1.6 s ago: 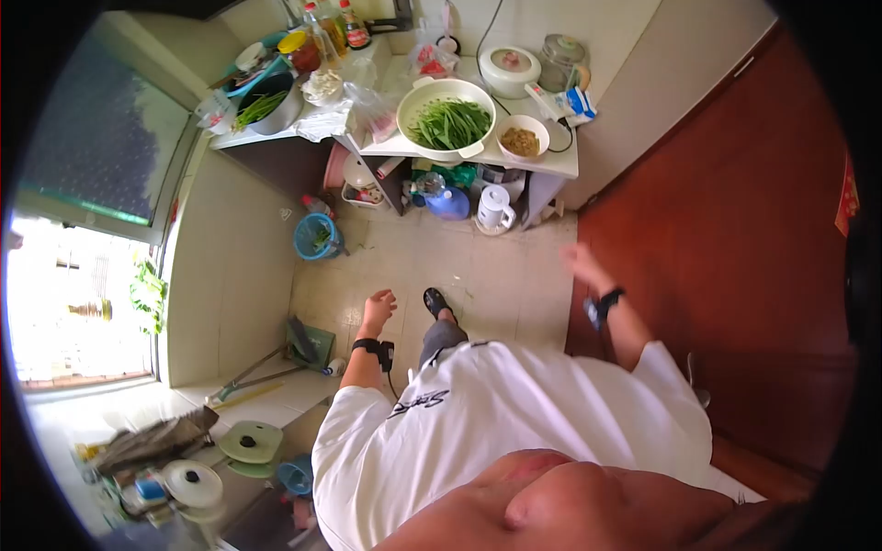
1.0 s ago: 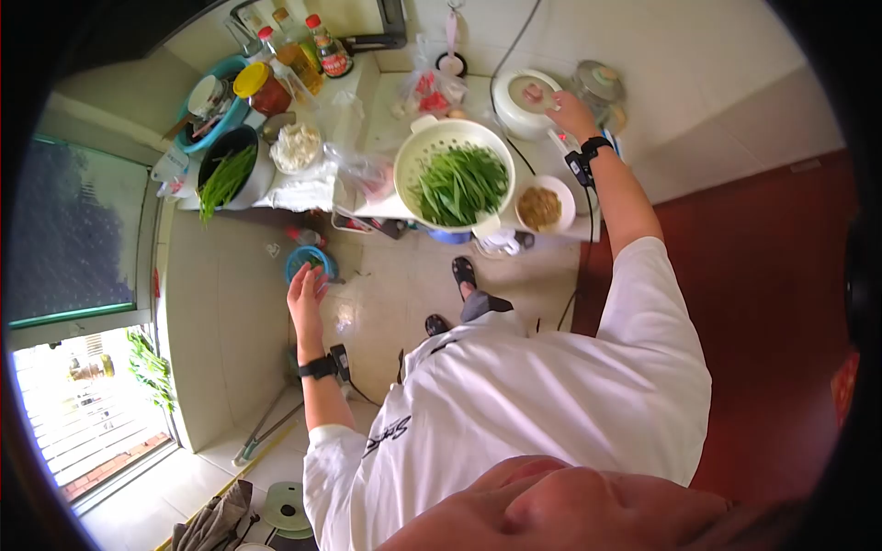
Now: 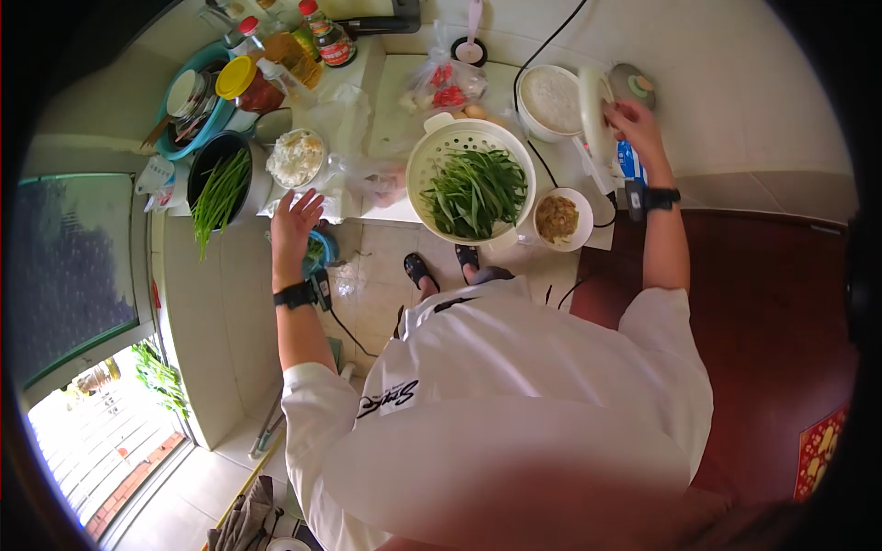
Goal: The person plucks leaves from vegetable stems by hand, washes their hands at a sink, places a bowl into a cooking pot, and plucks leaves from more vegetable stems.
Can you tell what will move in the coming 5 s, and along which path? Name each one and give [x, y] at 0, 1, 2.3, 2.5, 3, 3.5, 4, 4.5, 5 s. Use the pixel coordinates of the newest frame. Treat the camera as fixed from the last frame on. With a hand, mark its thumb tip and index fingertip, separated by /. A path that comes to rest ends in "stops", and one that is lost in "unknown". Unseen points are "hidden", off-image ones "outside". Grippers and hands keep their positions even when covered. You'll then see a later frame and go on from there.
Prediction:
white pot lid with pink knob: [595, 114] [610, 229] [640, 248] [640, 257] [639, 253] [636, 255] [640, 256] [640, 264] [638, 269]
small white rice bowl: [296, 158] [300, 155] [556, 80] [554, 77] [577, 105] stops
left hand: [288, 194]/[296, 189] [291, 172]/[304, 167] [542, 74]/[538, 81] [547, 68]/[528, 64] [569, 122]/[589, 92] [572, 127]/[582, 91] [573, 124]/[578, 91] [578, 121]/[580, 88] [566, 124]/[587, 102]
right hand: [606, 109]/[610, 108] [620, 229]/[624, 224] [654, 255]/[658, 246] [653, 262]/[657, 255] [652, 259]/[655, 253] [647, 261]/[652, 255] [652, 263]/[657, 256] [653, 269]/[658, 265] [648, 276]/[653, 271]

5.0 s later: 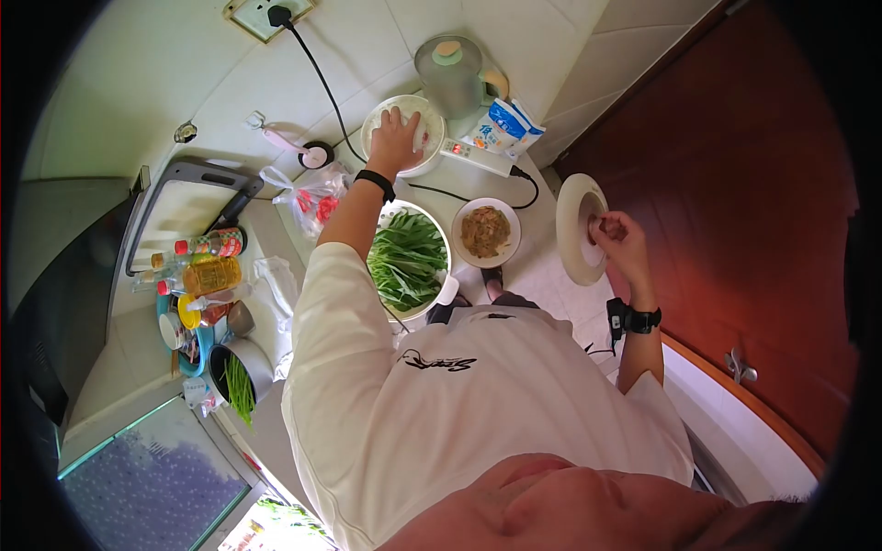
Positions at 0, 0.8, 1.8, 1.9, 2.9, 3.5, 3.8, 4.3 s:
white pot lid with pink knob: [583, 229] [587, 229] [590, 230] [591, 231] [539, 190] [383, 142] stops
small white rice bowl: [407, 131] [405, 129] [411, 128] [411, 128] [347, 147] [276, 287] [265, 335] [256, 347]
left hand: [419, 149]/[418, 113] [416, 151]/[407, 105] [414, 147]/[415, 104] [412, 146]/[413, 103] [329, 159]/[334, 144] [260, 317]/[265, 283] [257, 363]/[255, 333] [249, 375]/[247, 345]
right hand: [595, 231]/[599, 219] [598, 231]/[603, 221] [603, 233]/[607, 222] [602, 233]/[607, 222] [550, 189]/[553, 174] [379, 135]/[387, 129] [379, 132]/[387, 128] [384, 138]/[393, 130]

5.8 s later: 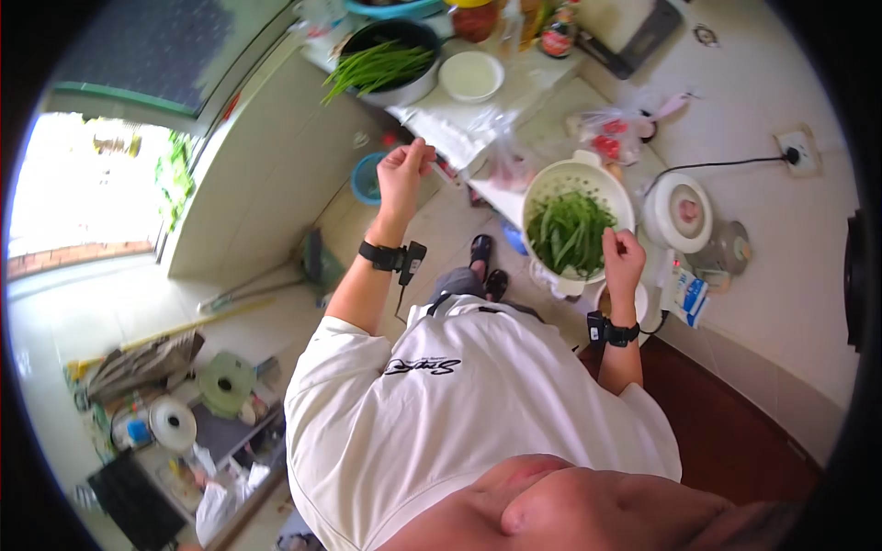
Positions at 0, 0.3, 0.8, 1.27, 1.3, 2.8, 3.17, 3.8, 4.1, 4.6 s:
leafy green vegetable stem: hidden hidden hidden [158, 201] [158, 201] [220, 179] [230, 191] [239, 197] [235, 211] [231, 192]
left hand: [418, 142]/[424, 153] [322, 237]/[313, 230] [171, 223]/[171, 222] [159, 192]/[161, 189] [160, 192]/[162, 190] [224, 184]/[218, 174] [249, 182]/[249, 174] [240, 178]/[246, 178] [229, 184]/[235, 183] [211, 174]/[215, 170]
right hand: [606, 231]/[610, 248] [471, 254]/[482, 259] [306, 221]/[314, 220] [271, 198]/[276, 199] [272, 197]/[277, 198] [229, 170]/[229, 165] [245, 174]/[245, 171] [246, 171]/[247, 173] [287, 150]/[294, 148] [244, 198]/[248, 193]

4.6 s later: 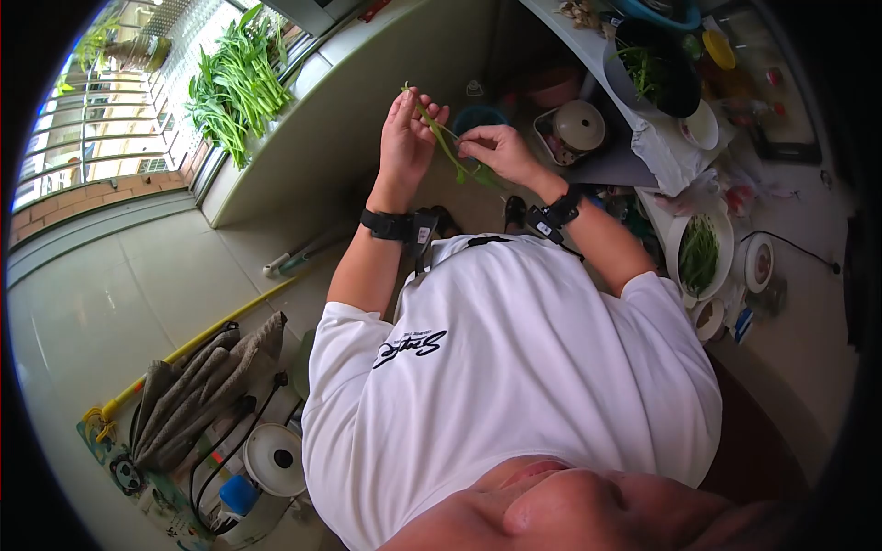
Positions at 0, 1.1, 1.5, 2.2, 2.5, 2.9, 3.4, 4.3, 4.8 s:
leafy green vegetable stem: [438, 134] [496, 107] [507, 122] [506, 106] [522, 109] [524, 111] [515, 110] [623, 148] [663, 67]
handful of plucked green leaves: hidden hidden hidden hidden [576, 197] [578, 183] [577, 180] [655, 222] [712, 250]
left hand: [408, 95]/[416, 92] [501, 105]/[506, 101] [515, 128]/[518, 122] [525, 116]/[525, 114] [539, 121]/[535, 121] [537, 117]/[528, 119] [533, 121]/[527, 125] [636, 161]/[632, 158] [669, 79]/[665, 69]
right hand: [462, 149]/[457, 141] [534, 147]/[539, 141] [544, 142]/[541, 141] [557, 162]/[554, 154] [564, 171]/[559, 163] [569, 175]/[572, 170] [585, 155]/[581, 154] [677, 208]/[671, 214] [712, 248]/[719, 241]

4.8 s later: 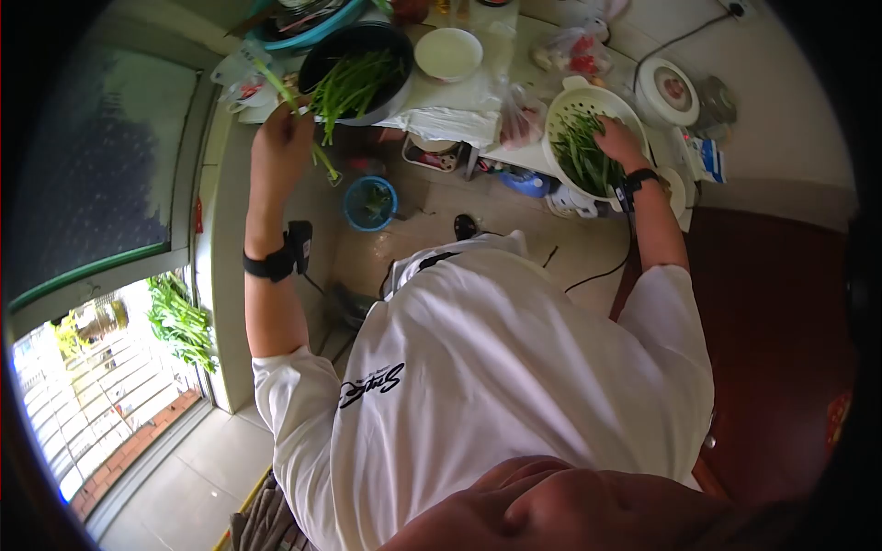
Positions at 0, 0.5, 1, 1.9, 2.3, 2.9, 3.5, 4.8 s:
leafy green vegetable stem: [296, 110] [323, 91] hidden hidden hidden hidden hidden hidden
leafy green vegetable stem: hidden hidden hidden [167, 374] [148, 347] [206, 294] [243, 253] [260, 261]
left hand: [306, 113]/[307, 103] [319, 85]/[306, 71] [185, 335]/[182, 333] [156, 372]/[158, 372] [149, 348]/[146, 340] [207, 300]/[200, 291] [248, 256]/[248, 247] [239, 254]/[245, 248]
right hand: [599, 133]/[602, 118] [589, 113]/[593, 97] [388, 211]/[384, 206] [291, 268]/[289, 263] [211, 294]/[207, 292] [213, 276]/[211, 272] [249, 249]/[248, 242] [264, 249]/[263, 243]

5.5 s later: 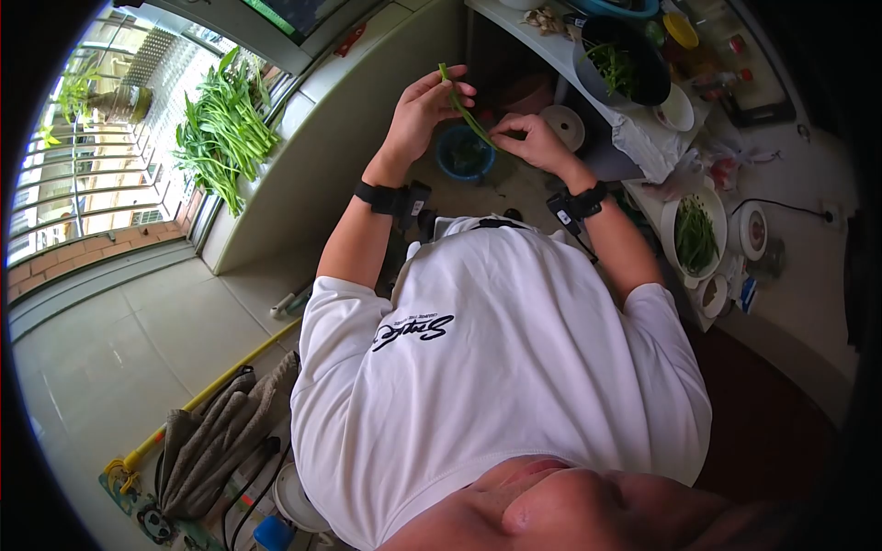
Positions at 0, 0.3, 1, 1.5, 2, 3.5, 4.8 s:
leafy green vegetable stem: [467, 116] [462, 115] [462, 109] [458, 102] [461, 101] [626, 50] hidden
left hand: [448, 81]/[465, 70] [447, 77]/[459, 69] [431, 76]/[435, 74] [432, 79]/[430, 83] [429, 79]/[429, 78] [640, 31]/[633, 26] [226, 174]/[232, 163]
right hand: [495, 141]/[489, 135] [511, 122]/[505, 126] [501, 140]/[503, 134] [501, 128]/[506, 122] [532, 108]/[529, 110] [725, 226]/[724, 224] [510, 154]/[511, 149]

